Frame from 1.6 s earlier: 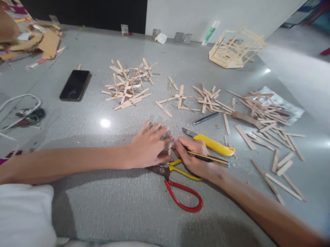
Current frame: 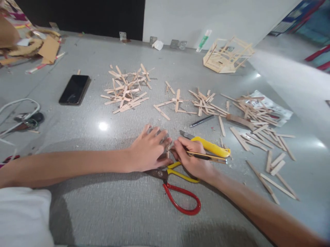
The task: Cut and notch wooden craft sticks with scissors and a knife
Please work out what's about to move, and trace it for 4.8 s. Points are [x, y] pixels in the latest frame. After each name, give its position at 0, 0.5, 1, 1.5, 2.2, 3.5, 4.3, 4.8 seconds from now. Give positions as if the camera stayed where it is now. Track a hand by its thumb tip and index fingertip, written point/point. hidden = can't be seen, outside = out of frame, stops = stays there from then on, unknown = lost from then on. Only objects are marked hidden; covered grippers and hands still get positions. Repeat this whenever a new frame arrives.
slim gold and black utility knife: [202, 156] [198, 156] [202, 156] [200, 156] [200, 155] [197, 151] [197, 150] [202, 151]

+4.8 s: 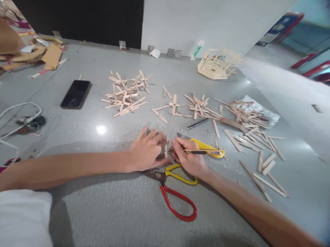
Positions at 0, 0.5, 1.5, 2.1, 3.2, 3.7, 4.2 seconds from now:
slim gold and black utility knife: [198, 152] [194, 152] [194, 152] [193, 152] [191, 154] [194, 151] [195, 152]

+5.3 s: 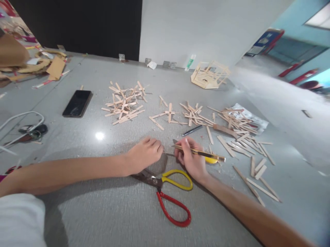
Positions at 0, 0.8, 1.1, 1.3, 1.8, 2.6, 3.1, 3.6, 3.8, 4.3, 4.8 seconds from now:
slim gold and black utility knife: [199, 153] [233, 182] [240, 188] [237, 187] [223, 177] [197, 156] [198, 155] [196, 159] stops
notched wooden craft stick: [165, 152] [182, 152] [187, 158] [186, 162] [178, 159] [165, 155] [167, 152] stops
left hand: [151, 149]/[156, 152] [178, 155]/[177, 152] [183, 163]/[184, 165] [186, 168]/[186, 166] [171, 158]/[169, 165] [159, 157]/[164, 152] [165, 176]/[170, 161] [167, 179]/[171, 159] [168, 175]/[172, 159] [165, 170]/[173, 160] [165, 171]/[172, 158]
right hand: [181, 137]/[176, 146] [203, 150]/[197, 149] [202, 150]/[194, 154] [199, 150]/[191, 157] [205, 151]/[192, 141] [172, 143]/[175, 150] [171, 145]/[180, 157] [169, 148]/[179, 159] stops

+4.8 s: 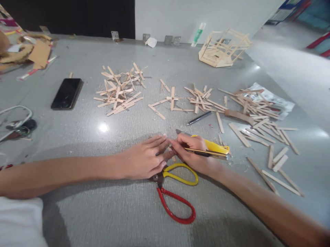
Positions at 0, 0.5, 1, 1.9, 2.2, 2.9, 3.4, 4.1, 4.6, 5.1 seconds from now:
slim gold and black utility knife: [201, 152] [198, 158] [202, 152] [197, 155] [196, 157] [201, 149] [200, 149] [199, 150] [200, 149] [196, 153]

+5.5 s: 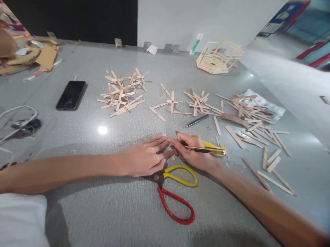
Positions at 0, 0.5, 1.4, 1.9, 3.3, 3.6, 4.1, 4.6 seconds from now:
slim gold and black utility knife: [200, 150] [200, 148] [199, 148] [199, 148] [203, 151] [209, 150] [206, 150] [204, 150]
notched wooden craft stick: [169, 147] [169, 147] [168, 147] [169, 147] [166, 150] [159, 144] [181, 140] [183, 146]
left hand: [165, 161]/[173, 151] [165, 161]/[172, 151] [165, 162]/[173, 150] [165, 161]/[172, 151] [159, 152]/[165, 149] [150, 141]/[153, 147] [181, 147]/[181, 144] [187, 152]/[180, 155]
right hand: [170, 140]/[181, 151] [170, 140]/[180, 151] [169, 141]/[180, 150] [169, 141]/[179, 152] [173, 138]/[181, 150] [179, 132]/[185, 145] [177, 134]/[180, 146] [175, 136]/[183, 147]

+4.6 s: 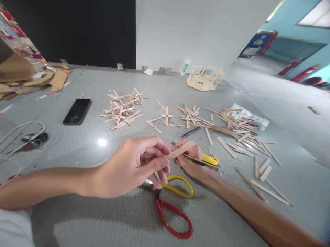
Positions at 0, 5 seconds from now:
notched wooden craft stick: [173, 155] [172, 188]
left hand: [175, 160]/[170, 162] [189, 181]/[168, 186]

